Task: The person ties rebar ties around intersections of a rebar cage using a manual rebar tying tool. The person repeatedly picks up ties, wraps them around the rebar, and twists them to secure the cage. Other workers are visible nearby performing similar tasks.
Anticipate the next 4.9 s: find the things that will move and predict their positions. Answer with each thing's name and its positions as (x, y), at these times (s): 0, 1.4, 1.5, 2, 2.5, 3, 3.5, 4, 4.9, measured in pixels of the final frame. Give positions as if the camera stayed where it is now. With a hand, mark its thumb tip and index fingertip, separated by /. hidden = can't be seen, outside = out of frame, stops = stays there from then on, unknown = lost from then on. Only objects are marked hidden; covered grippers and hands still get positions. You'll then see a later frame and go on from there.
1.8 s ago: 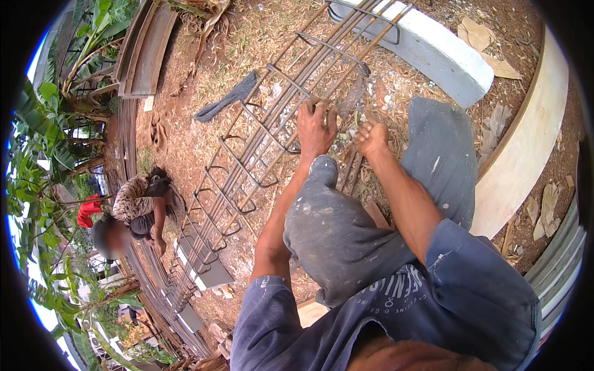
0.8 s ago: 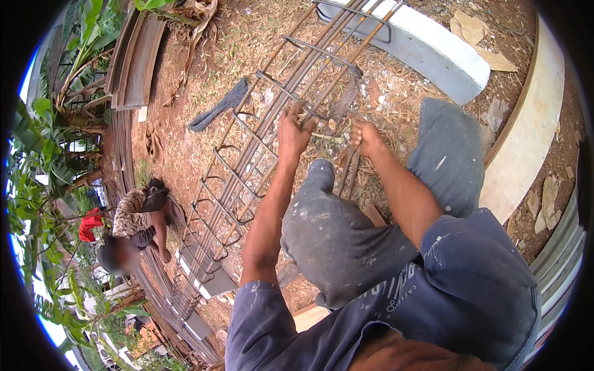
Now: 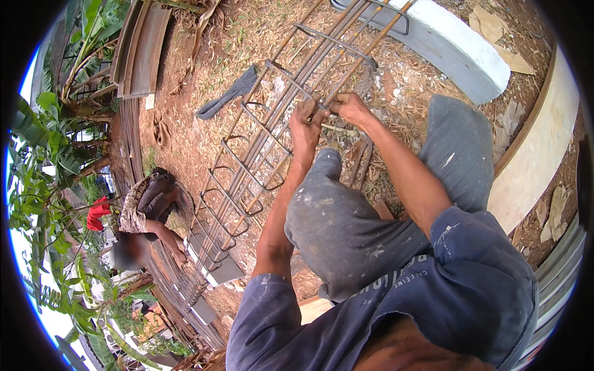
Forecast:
rusty metal tying pincers: (362, 160) (362, 160) (362, 160) (362, 160) (362, 160) (362, 160) (362, 160) (369, 161) (310, 117)
thin tie wire: (324, 108) (318, 113) (316, 113) (322, 108) (335, 106) (325, 102) (331, 105) (332, 104) (337, 95)
left hand: (327, 113)/(317, 97) (306, 121)/(305, 118) (301, 120)/(301, 118) (317, 108)/(311, 110) (327, 110)/(323, 111) (329, 107)/(326, 104) (329, 107)/(323, 102) (338, 110)/(323, 100) (342, 101)/(333, 104)
right hand: (327, 105)/(325, 102) (321, 112)/(326, 108) (321, 115)/(326, 111) (324, 111)/(330, 114) (337, 113)/(335, 113) (324, 103)/(325, 101) (365, 101)/(360, 118) (362, 153)/(381, 149) (379, 101)/(344, 80)

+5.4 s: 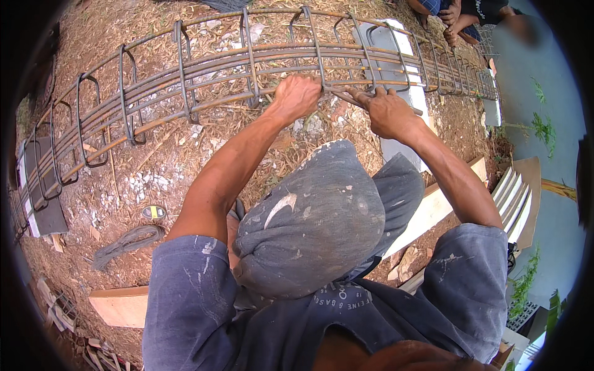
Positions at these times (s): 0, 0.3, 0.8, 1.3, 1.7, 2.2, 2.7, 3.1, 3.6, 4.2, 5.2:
rusty metal tying pincers: (357, 100) (355, 103) (349, 139) (367, 111) (345, 140) (359, 137) (376, 109) (388, 95) (348, 167) (339, 138) (351, 138)
left hand: (310, 94)/(310, 89) (317, 93)/(309, 89) (329, 120)/(341, 106) (351, 116)/(353, 106) (342, 139)/(358, 132) (371, 130)/(382, 119) (383, 105)/(383, 92) (384, 98)/(383, 89) (325, 159)/(339, 148) (345, 119)/(351, 97) (351, 92)/(348, 70)
right hand: (377, 113)/(348, 87) (363, 122)/(366, 110) (332, 126)/(334, 145) (369, 131)/(378, 115) (339, 148)/(340, 150) (363, 136)/(362, 137) (385, 119)/(398, 96) (402, 97)/(402, 89) (344, 179)/(345, 191) (359, 130)/(352, 126) (348, 100)/(342, 89)

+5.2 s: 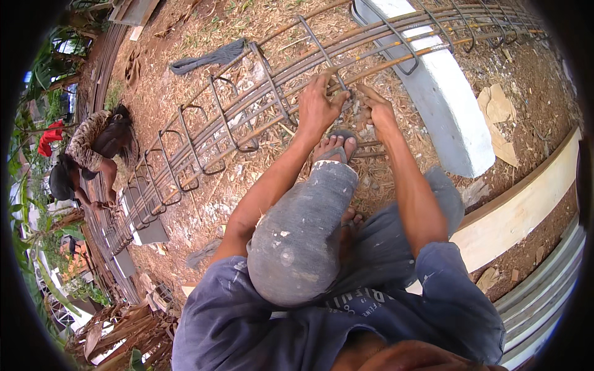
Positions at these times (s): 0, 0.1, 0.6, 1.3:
left hand: (348, 95)/(333, 72) (349, 92)/(337, 67) (349, 90)/(340, 61) (347, 89)/(340, 66)
right hand: (363, 99)/(357, 89) (364, 100)/(358, 88) (358, 82)/(354, 77) (347, 89)/(351, 82)

